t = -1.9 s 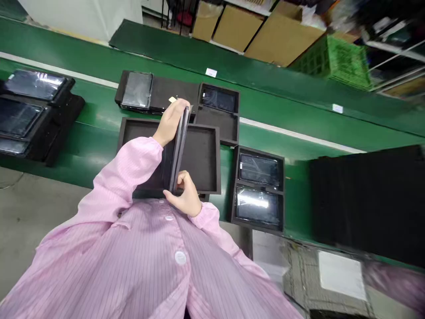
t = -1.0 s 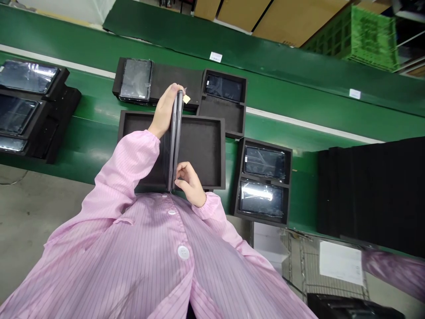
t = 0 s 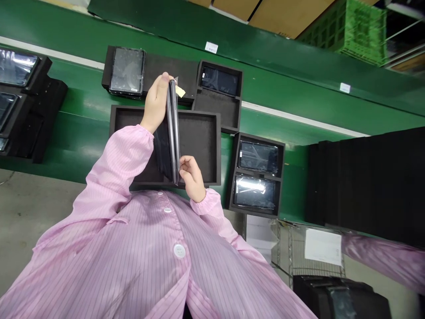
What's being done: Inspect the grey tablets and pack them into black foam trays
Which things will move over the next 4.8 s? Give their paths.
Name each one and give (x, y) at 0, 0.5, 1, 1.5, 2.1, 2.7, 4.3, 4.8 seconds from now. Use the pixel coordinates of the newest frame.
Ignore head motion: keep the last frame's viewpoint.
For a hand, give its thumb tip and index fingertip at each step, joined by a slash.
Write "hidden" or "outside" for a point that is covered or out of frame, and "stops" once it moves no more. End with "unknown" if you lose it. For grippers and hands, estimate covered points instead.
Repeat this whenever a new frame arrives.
grey tablet with clear film: (175, 132) (178, 129) (181, 130) (178, 128) (171, 132) (168, 133) (171, 161) (167, 144)
grey tablet with clear film: (168, 132) (171, 129) (174, 131) (171, 128) (164, 132) (162, 134) (165, 159) (159, 144)
left hand: (165, 72)/(176, 87) (170, 76)/(178, 90) (177, 73)/(184, 92) (171, 73)/(180, 87) (156, 74)/(175, 88) (154, 78)/(177, 86) (153, 116)/(171, 116) (138, 101)/(157, 111)
right hand: (180, 172)/(180, 164) (182, 168)/(178, 165) (182, 170)/(181, 172) (182, 159)/(175, 166) (172, 168)/(166, 162) (172, 167)/(165, 164) (154, 160)/(168, 125) (155, 177)/(163, 141)

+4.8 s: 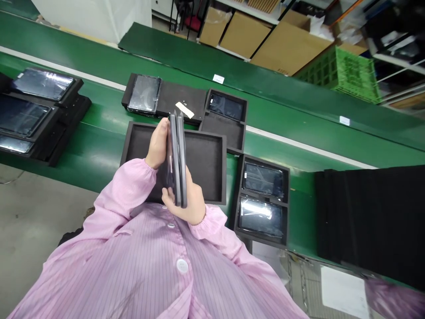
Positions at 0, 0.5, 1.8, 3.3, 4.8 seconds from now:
grey tablet with clear film: (181, 161) (182, 167) (171, 158) (174, 171) (167, 166)
grey tablet with clear film: (173, 161) (174, 167) (163, 159) (169, 171) (162, 166)
left hand: (160, 124)/(174, 132) (167, 135)/(180, 133) (150, 108)/(161, 114) (177, 159)/(181, 132) (171, 136)/(177, 129)
right hand: (166, 191)/(178, 159) (176, 202)/(181, 160) (163, 195)/(164, 179) (170, 158)/(180, 128) (165, 154)/(177, 126)

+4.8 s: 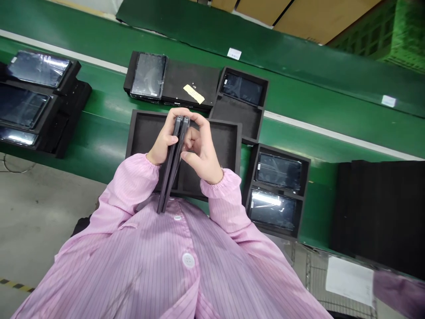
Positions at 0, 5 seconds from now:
grey tablet with clear film: (176, 162) (187, 160)
grey tablet with clear film: (169, 162) (181, 160)
right hand: (174, 148)/(187, 114) (187, 151)/(190, 118)

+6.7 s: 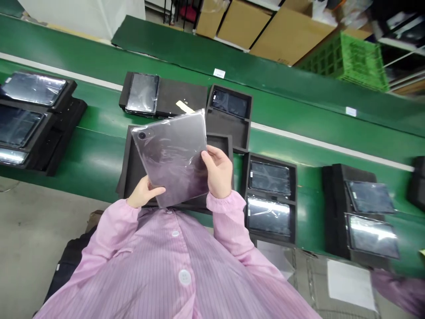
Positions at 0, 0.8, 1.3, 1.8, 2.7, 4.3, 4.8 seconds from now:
grey tablet with clear film: (173, 158) (181, 162) (182, 160) (184, 158) (224, 171) (206, 182) (206, 182)
grey tablet with clear film: hidden hidden hidden hidden (157, 169) (182, 155) (189, 158)
right hand: (202, 152)/(204, 149) (213, 163)/(214, 167) (139, 232)/(144, 234) (185, 199)/(191, 202) (246, 184)/(240, 184) (129, 252)/(136, 251) (158, 241)/(164, 244)

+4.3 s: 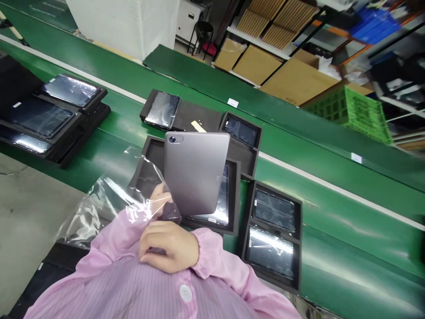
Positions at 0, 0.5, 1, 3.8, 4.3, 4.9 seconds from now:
grey tablet with clear film: (195, 172) (203, 176) (190, 181) hidden hidden hidden
left hand: (172, 197)/(172, 193) (175, 201)/(176, 194) (166, 195)/(168, 190) (141, 194)/(129, 181) (142, 195)/(128, 182) (142, 198)/(130, 183)
right hand: (140, 260)/(145, 260) (176, 253)/(179, 257) (209, 192)/(203, 185) unknown

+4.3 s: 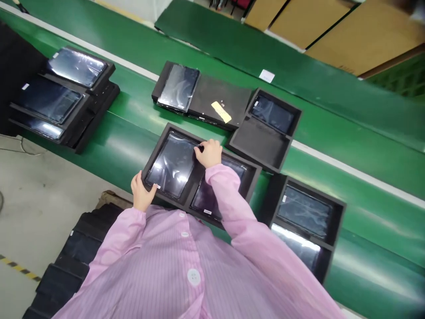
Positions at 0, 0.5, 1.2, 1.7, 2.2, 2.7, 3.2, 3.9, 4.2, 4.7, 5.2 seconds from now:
grey tablet with clear film: (173, 165) (173, 165) (173, 165) (173, 165) (173, 165) (176, 164) (177, 166) (205, 168) (223, 188) (210, 188) (211, 186)
grey tablet with clear film: (214, 191) (214, 191) (214, 191) (214, 191) (214, 191) (218, 186) (230, 187) (216, 165) (226, 181) (217, 188) (218, 188)
left hand: (154, 184)/(141, 171) (155, 187)/(142, 173) (165, 186)/(159, 169) (198, 199)/(193, 174) (197, 195)/(190, 171) (175, 162)/(160, 149) (173, 155)/(168, 153) (195, 174)/(184, 165) (196, 179)/(193, 170) (216, 140)/(216, 155) (219, 134)/(224, 158)
right hand: (195, 149)/(199, 149) (150, 208)/(150, 213) (244, 165)/(242, 164) (234, 177)/(232, 177) (244, 187)/(238, 180) (222, 194)/(240, 190) (241, 191)/(239, 188) (221, 180)/(226, 177) (227, 194)/(227, 183) (192, 225)/(213, 181) (219, 196)/(215, 188)

